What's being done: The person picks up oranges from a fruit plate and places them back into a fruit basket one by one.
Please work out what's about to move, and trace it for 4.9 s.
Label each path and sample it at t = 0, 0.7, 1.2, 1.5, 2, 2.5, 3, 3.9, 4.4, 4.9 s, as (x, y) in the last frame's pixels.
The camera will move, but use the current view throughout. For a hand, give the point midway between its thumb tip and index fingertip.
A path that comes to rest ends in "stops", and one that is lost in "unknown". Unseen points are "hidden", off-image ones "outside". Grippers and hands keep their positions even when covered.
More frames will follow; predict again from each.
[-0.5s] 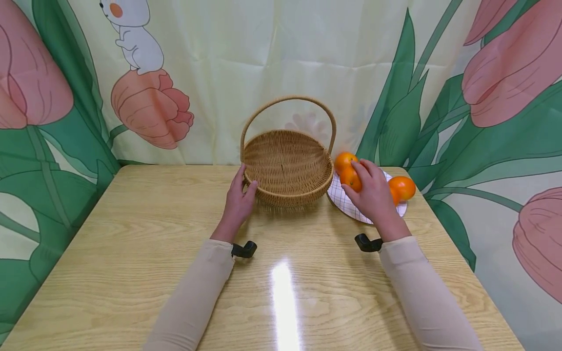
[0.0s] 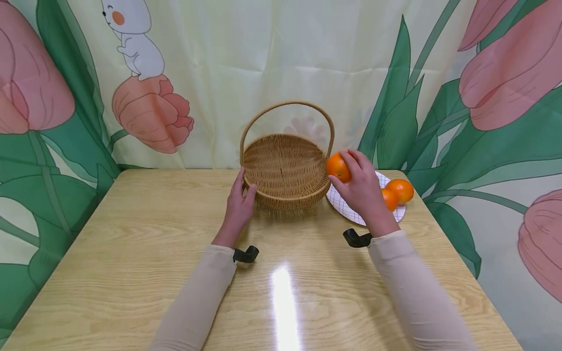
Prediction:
orange: (339, 169) (312, 169) (301, 181) (298, 185) (280, 187) stops
right hand: (338, 165) (310, 166) (299, 176) (296, 181) (302, 180) (314, 180) (329, 179) (359, 186) (371, 193) (376, 199)

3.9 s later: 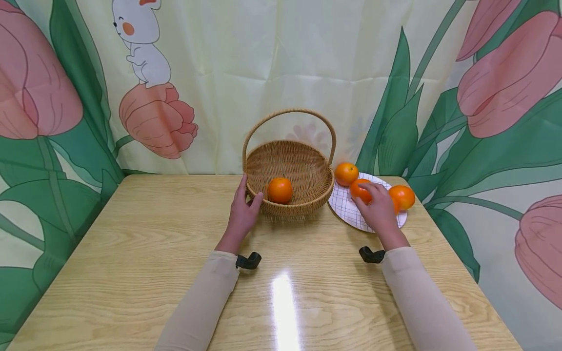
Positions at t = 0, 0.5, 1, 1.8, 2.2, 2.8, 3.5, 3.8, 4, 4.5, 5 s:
orange: (385, 208) (385, 208) (382, 206) (380, 207) (375, 207) (364, 200) (353, 190) (347, 185) (344, 182) (333, 176) (319, 174)
right hand: (360, 191) (373, 198) (378, 204) (377, 207) (374, 206) (364, 199) (355, 187) (350, 181) (347, 178) (336, 173) (325, 172)

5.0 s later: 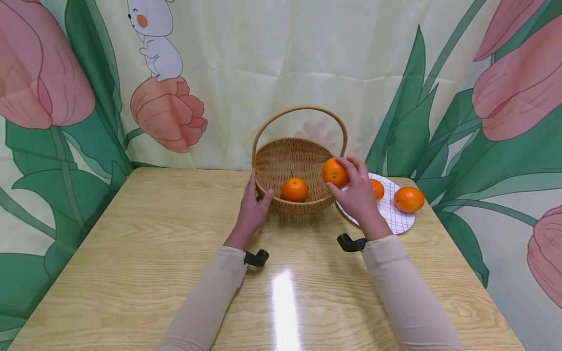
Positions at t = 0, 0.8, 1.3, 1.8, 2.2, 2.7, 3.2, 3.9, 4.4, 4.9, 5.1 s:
orange: (335, 173) (323, 177) (312, 188) (301, 174) stops
right hand: (335, 171) (323, 176) (320, 181) (324, 184) (329, 182) (344, 176) (354, 178) (364, 183) (366, 185) stops

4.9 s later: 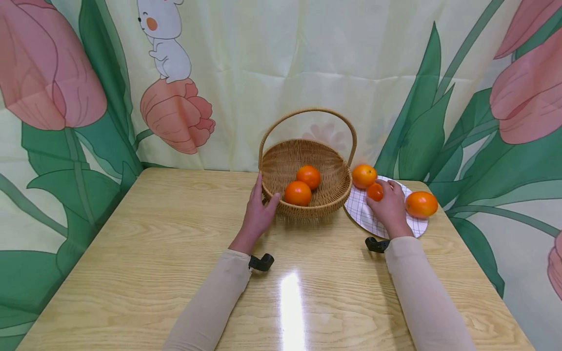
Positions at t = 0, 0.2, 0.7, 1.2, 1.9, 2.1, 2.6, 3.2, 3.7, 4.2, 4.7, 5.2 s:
orange: (379, 192) (379, 192) (379, 192) (379, 194) (375, 196) (374, 195) (371, 192) (369, 188) (366, 183) (364, 178) (359, 175) (350, 173)
right hand: (377, 189) (377, 190) (377, 191) (378, 192) (375, 194) (374, 192) (370, 188) (369, 184) (367, 179) (364, 175) (359, 172) (349, 172)

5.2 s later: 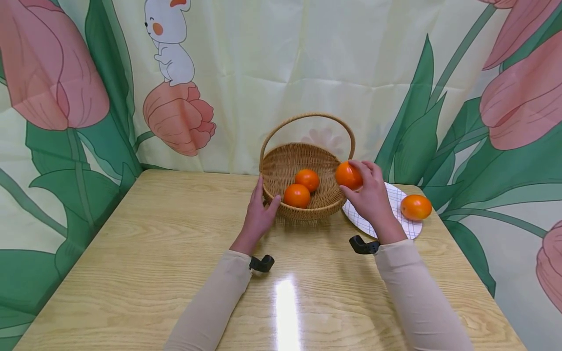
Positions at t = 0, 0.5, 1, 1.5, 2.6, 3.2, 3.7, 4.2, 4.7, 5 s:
orange: (350, 175) (341, 179) (335, 182) (331, 185) (320, 198) (311, 198) stops
right hand: (348, 174) (340, 178) (333, 182) (328, 184) (325, 191) (329, 190) (335, 189) (343, 185) (353, 184) (360, 182)

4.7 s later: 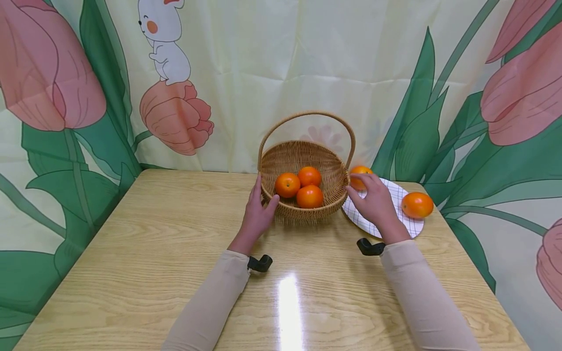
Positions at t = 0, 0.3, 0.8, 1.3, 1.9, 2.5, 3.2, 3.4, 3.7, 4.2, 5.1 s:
right hand: (352, 182) (360, 181) (368, 182) (376, 182) (387, 183) (396, 183) (404, 185) (407, 186) (410, 190) (412, 196) (412, 198)

